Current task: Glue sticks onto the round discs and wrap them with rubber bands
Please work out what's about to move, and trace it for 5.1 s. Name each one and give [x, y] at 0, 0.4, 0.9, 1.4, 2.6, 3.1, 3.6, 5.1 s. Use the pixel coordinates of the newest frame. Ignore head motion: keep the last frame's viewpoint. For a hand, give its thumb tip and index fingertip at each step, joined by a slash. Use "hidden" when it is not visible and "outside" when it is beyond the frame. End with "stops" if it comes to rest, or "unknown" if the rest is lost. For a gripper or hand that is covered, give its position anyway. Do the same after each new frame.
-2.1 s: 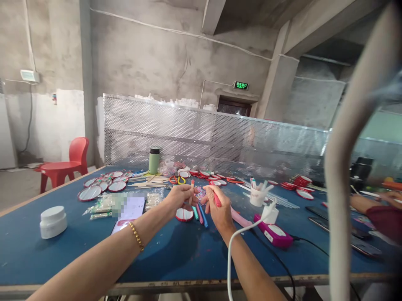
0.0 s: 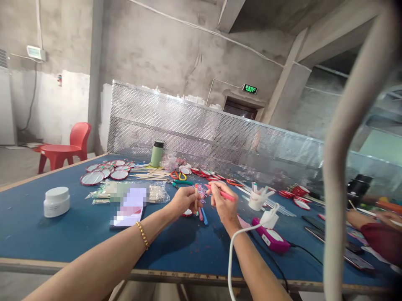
right hand: [213, 184]/[210, 184] [211, 186]/[207, 192] [208, 189]/[205, 195] [207, 189]/[204, 195] [207, 189]/[204, 194] [207, 189]/[204, 195] [207, 190]/[204, 195] [209, 188]/[205, 192]

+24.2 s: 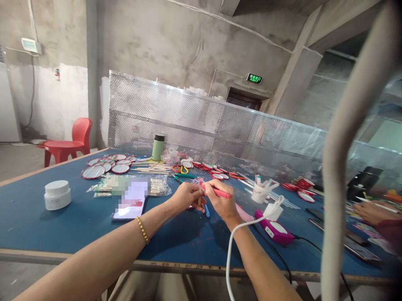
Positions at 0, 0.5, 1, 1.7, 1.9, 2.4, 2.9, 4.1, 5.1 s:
short wooden stick: [201, 197] [201, 198] [201, 198] [202, 196] [201, 197] [201, 197] [201, 197] [195, 188] [194, 187]
left hand: [210, 192]/[203, 199] [210, 192]/[204, 200] [209, 192]/[204, 199] [209, 192]/[204, 199] [209, 192]/[204, 199] [209, 192]/[204, 199] [209, 192]/[204, 199] [204, 184]/[201, 188] [202, 189]/[199, 190]
right hand: [207, 184]/[207, 193] [207, 184]/[205, 192] [208, 183]/[207, 191] [209, 183]/[208, 191] [209, 183]/[207, 190] [208, 183]/[207, 192] [210, 183]/[208, 191] [213, 178]/[210, 181] [213, 183]/[208, 183]

